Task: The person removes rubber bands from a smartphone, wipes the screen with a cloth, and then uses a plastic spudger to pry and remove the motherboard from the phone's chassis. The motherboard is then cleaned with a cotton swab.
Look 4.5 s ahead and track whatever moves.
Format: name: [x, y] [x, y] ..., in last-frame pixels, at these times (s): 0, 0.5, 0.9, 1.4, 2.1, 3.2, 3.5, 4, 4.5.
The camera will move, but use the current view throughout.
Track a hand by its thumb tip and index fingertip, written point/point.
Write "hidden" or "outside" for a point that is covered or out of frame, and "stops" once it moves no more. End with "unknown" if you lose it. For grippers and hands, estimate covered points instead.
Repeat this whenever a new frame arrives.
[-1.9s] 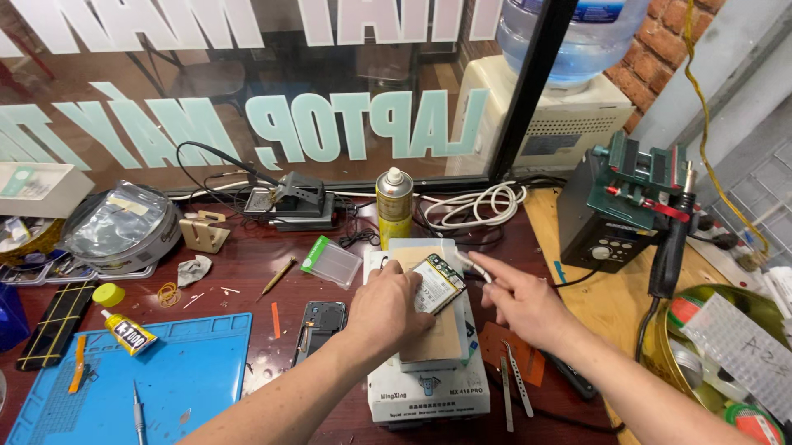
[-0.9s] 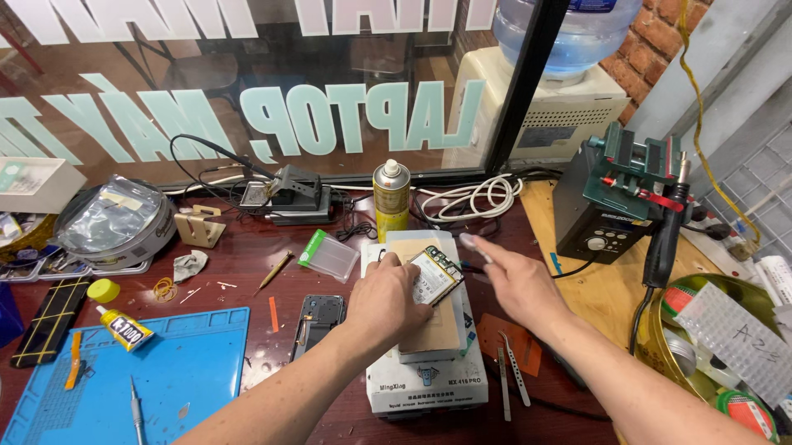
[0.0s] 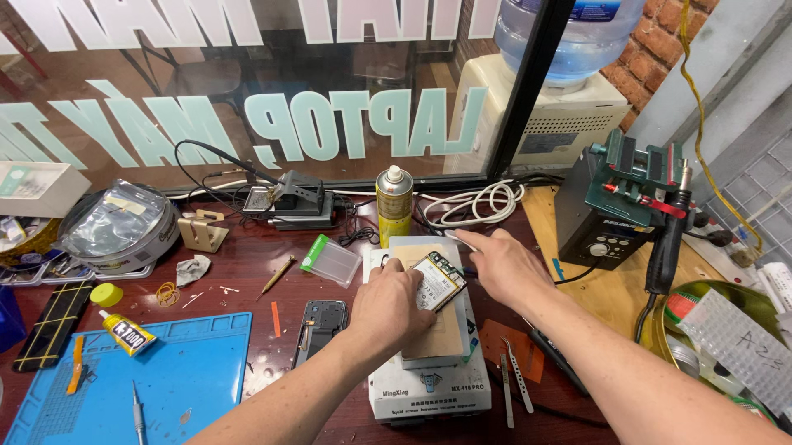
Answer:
white toothbrush: [474, 248] [511, 263] [486, 294] [506, 288] [487, 288] [522, 295] [487, 300] [508, 294] [503, 288]
right hand: [466, 262]/[450, 237] [494, 275]/[478, 246] [489, 299]/[472, 265] [501, 298]/[490, 269] [489, 294]/[474, 265] [517, 296]/[501, 269] [491, 314]/[476, 281] [503, 297]/[490, 267] [502, 295]/[488, 267]

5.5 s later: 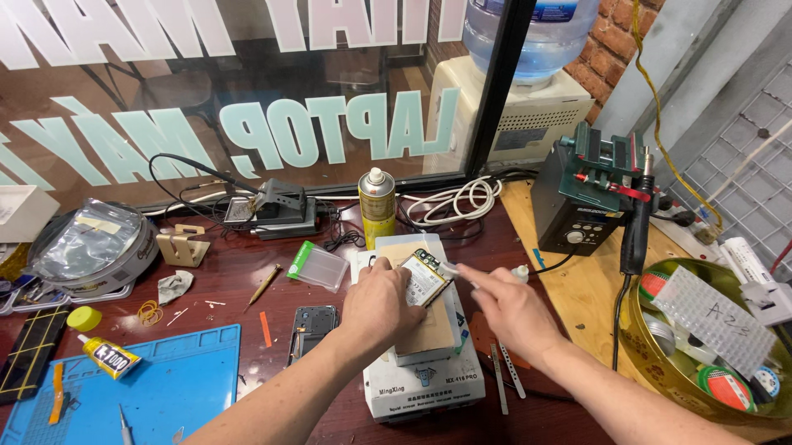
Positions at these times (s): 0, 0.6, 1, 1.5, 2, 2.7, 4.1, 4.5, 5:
opened smartphone chassis with battery: [412, 287] [415, 287] [413, 287] [402, 300] [399, 300] [395, 289] [412, 297] [410, 295] [415, 301]
white toothbrush: [475, 287] [484, 280] [473, 280] [502, 316] [478, 347] stops
phone motherboard with copper foil: hidden hidden hidden [379, 329] [374, 326] [365, 316] [407, 259] stops
left hand: [418, 317]/[404, 287] [421, 317]/[405, 288] [417, 318]/[404, 287] [396, 300]/[378, 294] [380, 292]/[371, 292] [374, 280]/[374, 277] [408, 300]/[371, 256] [407, 300]/[367, 252] [410, 304]/[373, 245]
right hand: [479, 289]/[465, 263] [485, 286]/[469, 259] [479, 291]/[461, 263] [487, 304]/[487, 288] [471, 280]/[469, 273] [451, 247]/[450, 250] [432, 269]/[420, 247] [427, 269]/[411, 241] [426, 276]/[409, 250]

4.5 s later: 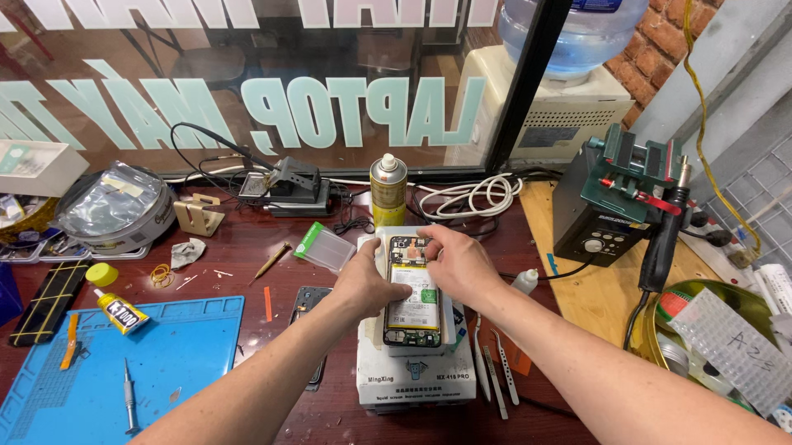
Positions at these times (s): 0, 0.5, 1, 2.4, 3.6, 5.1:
curved metal tweezers: [506, 368] [506, 368] [506, 368] [506, 368] [502, 365] [458, 264]
right hand: [432, 265]/[419, 235] [430, 272]/[416, 243] [426, 272]/[426, 240] [451, 257]/[445, 243] [500, 347]/[505, 340] [444, 259]/[443, 254]

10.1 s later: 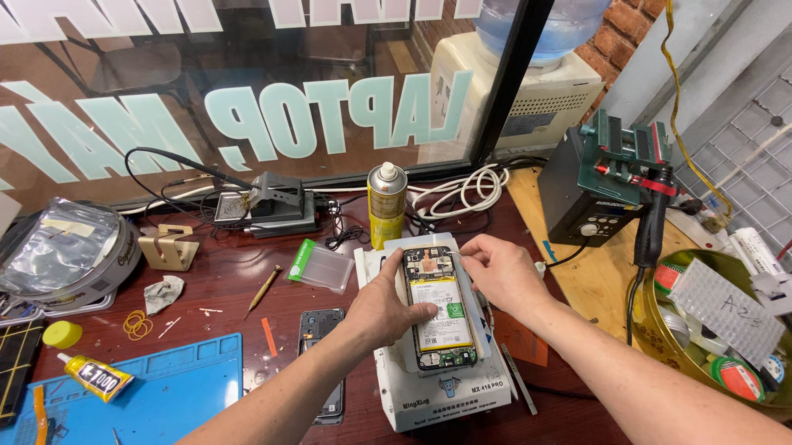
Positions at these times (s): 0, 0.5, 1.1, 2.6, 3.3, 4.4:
right hand: [463, 261]/[463, 255] [461, 260]/[459, 256] [480, 263]/[473, 261] [471, 274]/[468, 265] [473, 282]/[469, 273] [469, 273]/[469, 265]

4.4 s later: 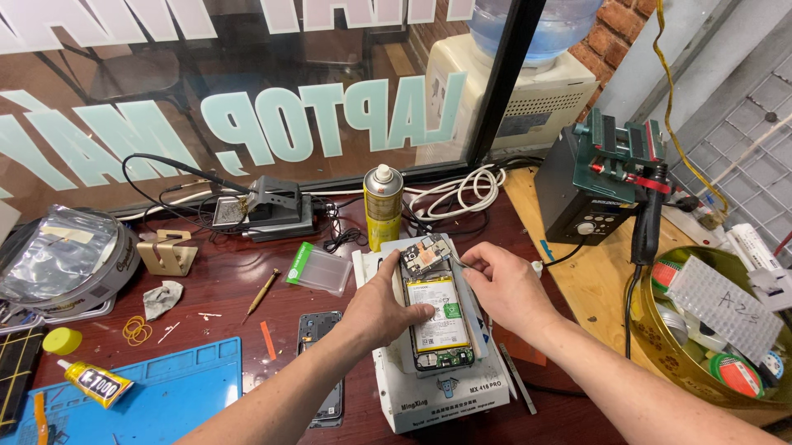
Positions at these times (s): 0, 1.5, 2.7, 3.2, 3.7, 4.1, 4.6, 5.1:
curved metal tweezers: [479, 271] [500, 256] [496, 262] [490, 265] [504, 255] [496, 255] stops
phone motherboard with copper foil: [426, 255] [419, 219] [426, 216] [427, 221] [409, 224] [420, 229] [425, 231] [426, 232]
left hand: [432, 315]/[388, 251] [410, 232]/[406, 241] [415, 250]/[408, 225] [421, 245]/[422, 228] [405, 227]/[403, 239] [407, 240]/[406, 250] [415, 242]/[413, 251] [416, 246]/[416, 252]
right hand: [465, 273]/[465, 265] [461, 221]/[456, 217] [458, 222]/[467, 220] [453, 226]/[452, 226] [458, 225]/[458, 229] [449, 236]/[451, 228] [451, 227]/[455, 229] [448, 231]/[456, 236]

